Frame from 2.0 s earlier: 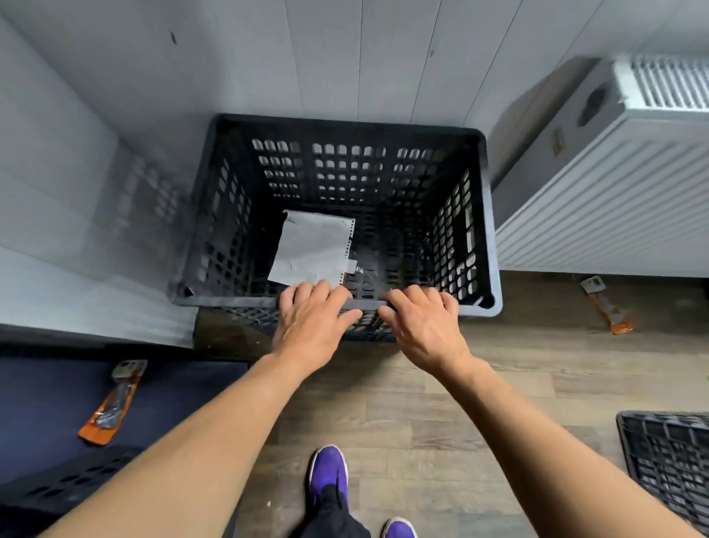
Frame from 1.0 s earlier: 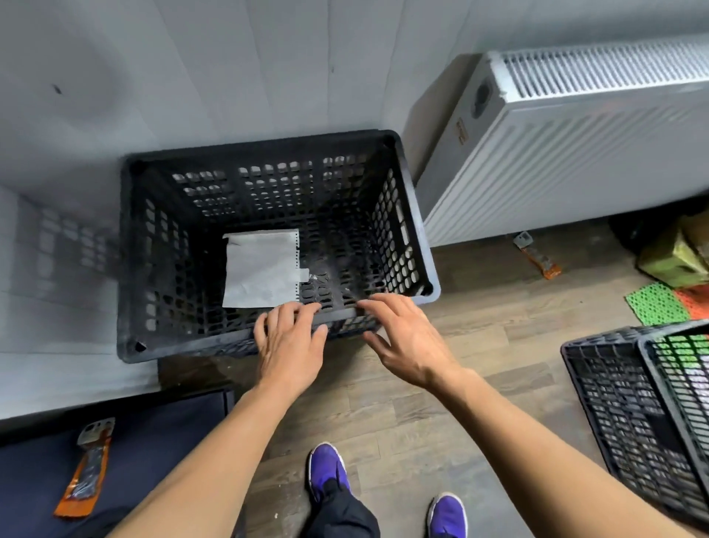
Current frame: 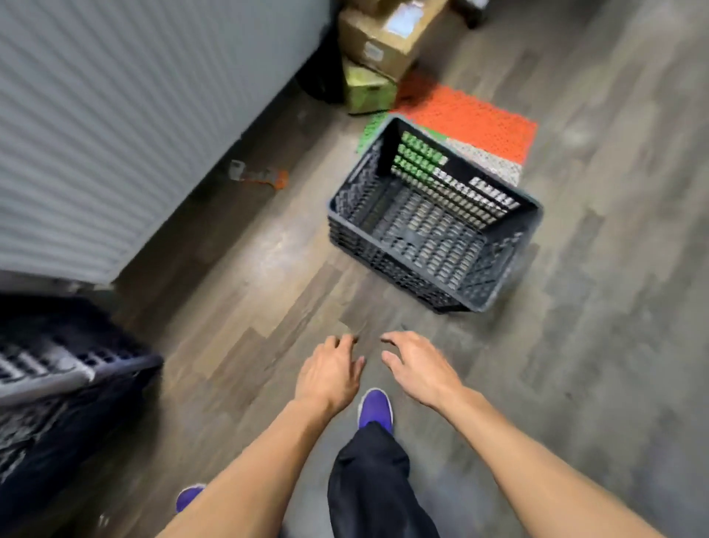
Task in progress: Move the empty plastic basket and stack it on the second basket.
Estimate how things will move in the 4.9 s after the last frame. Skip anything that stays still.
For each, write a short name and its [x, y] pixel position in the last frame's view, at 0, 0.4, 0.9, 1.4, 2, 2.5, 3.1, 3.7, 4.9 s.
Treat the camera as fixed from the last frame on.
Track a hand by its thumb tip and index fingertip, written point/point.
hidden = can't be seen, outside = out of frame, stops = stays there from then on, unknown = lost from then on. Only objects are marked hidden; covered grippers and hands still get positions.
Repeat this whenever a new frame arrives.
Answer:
black slotted basket with grey rim: [430, 220] [430, 220] [430, 220] [424, 227] [423, 224] [406, 275] [323, 344] [44, 462] outside
left hand: [364, 355]/[354, 338] [442, 309]/[431, 291] [422, 274]/[420, 257] [372, 251]/[380, 238] [381, 238]/[382, 241] [394, 264]/[390, 253] [295, 447]/[270, 420] unknown
right hand: [384, 351]/[382, 335] [454, 312]/[451, 299] [446, 286]/[449, 276] [412, 276]/[418, 262] [421, 266]/[428, 264] [439, 275]/[444, 267] [367, 417]/[376, 386] outside unknown

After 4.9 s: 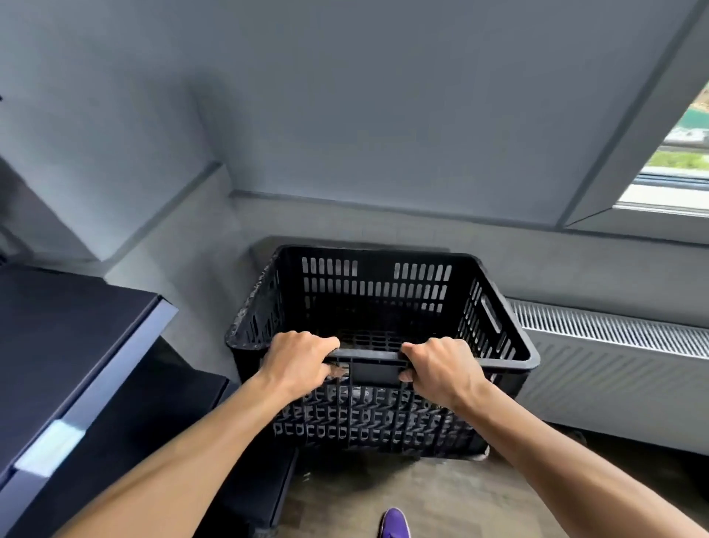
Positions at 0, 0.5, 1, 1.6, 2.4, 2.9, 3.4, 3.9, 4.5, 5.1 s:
black slotted basket with grey rim: [379, 346] [390, 303] [381, 306] [377, 312] [381, 314] [378, 317] [378, 316] [376, 313] stops
left hand: [337, 362]/[324, 355] [354, 341]/[338, 326] [343, 362]/[336, 349] [346, 359]/[338, 355] [351, 362]/[340, 357] [317, 359]/[310, 362] [315, 355]/[314, 353] [309, 349]/[305, 348] [302, 350]/[296, 352] [293, 352]/[301, 347]
right hand: [397, 365]/[407, 349] [403, 332]/[412, 323] [401, 354]/[403, 352] [389, 368]/[403, 367] [413, 376]/[416, 368] [427, 379]/[430, 377] [416, 372]/[420, 372] [412, 367]/[412, 362] [408, 370]/[416, 372] [415, 366]/[416, 359]

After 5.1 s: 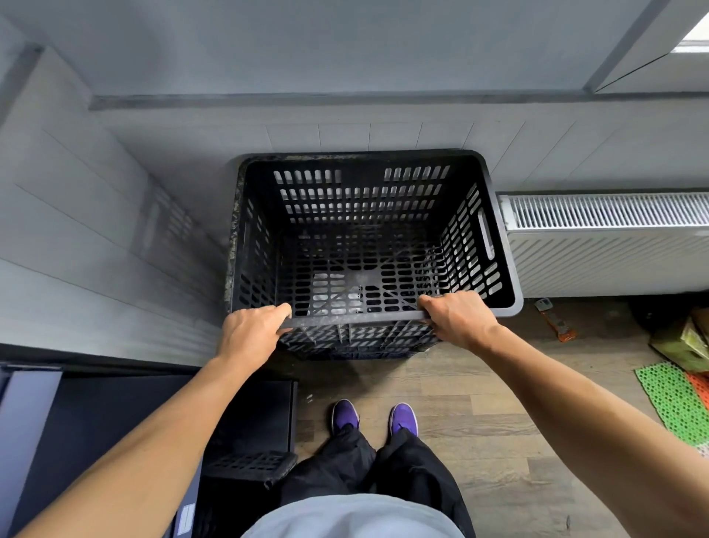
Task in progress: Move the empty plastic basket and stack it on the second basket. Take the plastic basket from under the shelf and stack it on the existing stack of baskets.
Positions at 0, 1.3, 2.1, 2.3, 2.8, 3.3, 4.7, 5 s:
black slotted basket with grey rim: [366, 250] [387, 269] [385, 265] [390, 273] [366, 230] stops
left hand: [272, 331]/[281, 322] [430, 320]/[428, 309] [420, 334]/[408, 304] [390, 360]/[382, 319] [292, 456]/[271, 419] [267, 513]/[243, 478] outside outside
right hand: [427, 314]/[426, 305] [495, 320]/[478, 302] [499, 320]/[481, 312] [476, 329]/[469, 320] [386, 375]/[366, 347] [346, 460]/[330, 433] outside outside

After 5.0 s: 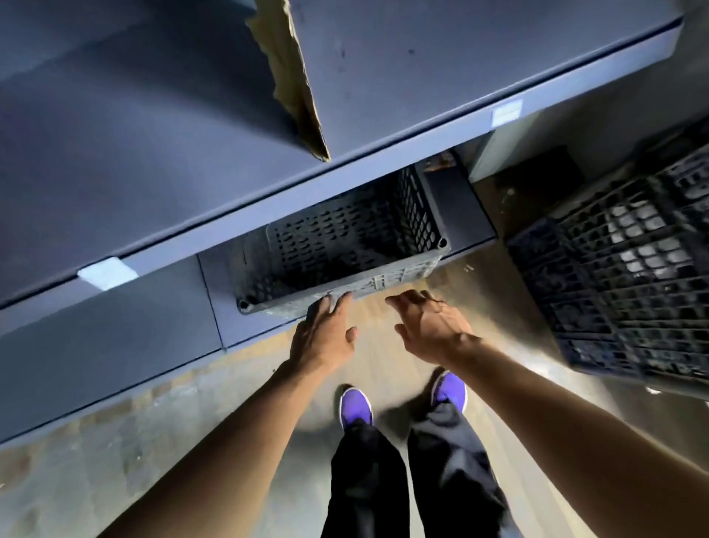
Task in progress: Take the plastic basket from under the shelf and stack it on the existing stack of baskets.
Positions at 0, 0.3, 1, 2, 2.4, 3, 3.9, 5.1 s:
black basket with round emblem: [338, 246] [338, 246] [347, 250] [428, 351] [508, 389] outside hidden hidden
left hand: [352, 325]/[348, 289] [335, 316]/[333, 277] [337, 315]/[337, 299] [413, 421]/[399, 386] outside/[519, 484] unknown
right hand: [396, 322]/[388, 294] [383, 303]/[376, 272] [389, 313]/[383, 293] [485, 423]/[507, 416] outside unknown

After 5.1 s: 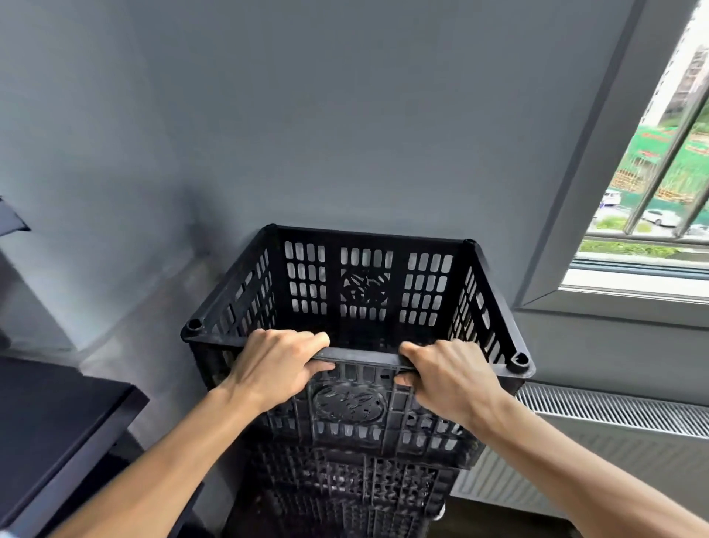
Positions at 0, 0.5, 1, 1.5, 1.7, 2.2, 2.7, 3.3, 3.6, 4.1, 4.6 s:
black basket with round emblem: [360, 338] [355, 335] [340, 337] [345, 346] [348, 343] [344, 345] [336, 344] [337, 348] stops
left hand: [335, 363]/[318, 352] [328, 358]/[312, 349] [309, 352]/[287, 346] [315, 357]/[301, 344] [320, 354]/[304, 340] [305, 357]/[291, 349] [284, 355]/[274, 340] [286, 358]/[276, 344] [287, 358]/[278, 345] [288, 358]/[277, 348] [293, 361]/[271, 345]
right hand: [394, 365]/[407, 351] [383, 355]/[394, 344] [378, 365]/[394, 353] [387, 370]/[404, 364] [391, 367]/[409, 358] [373, 372]/[411, 363] [366, 368]/[401, 368] [369, 371]/[410, 374] [371, 374]/[412, 375] [368, 372]/[412, 376] [366, 372]/[406, 372]

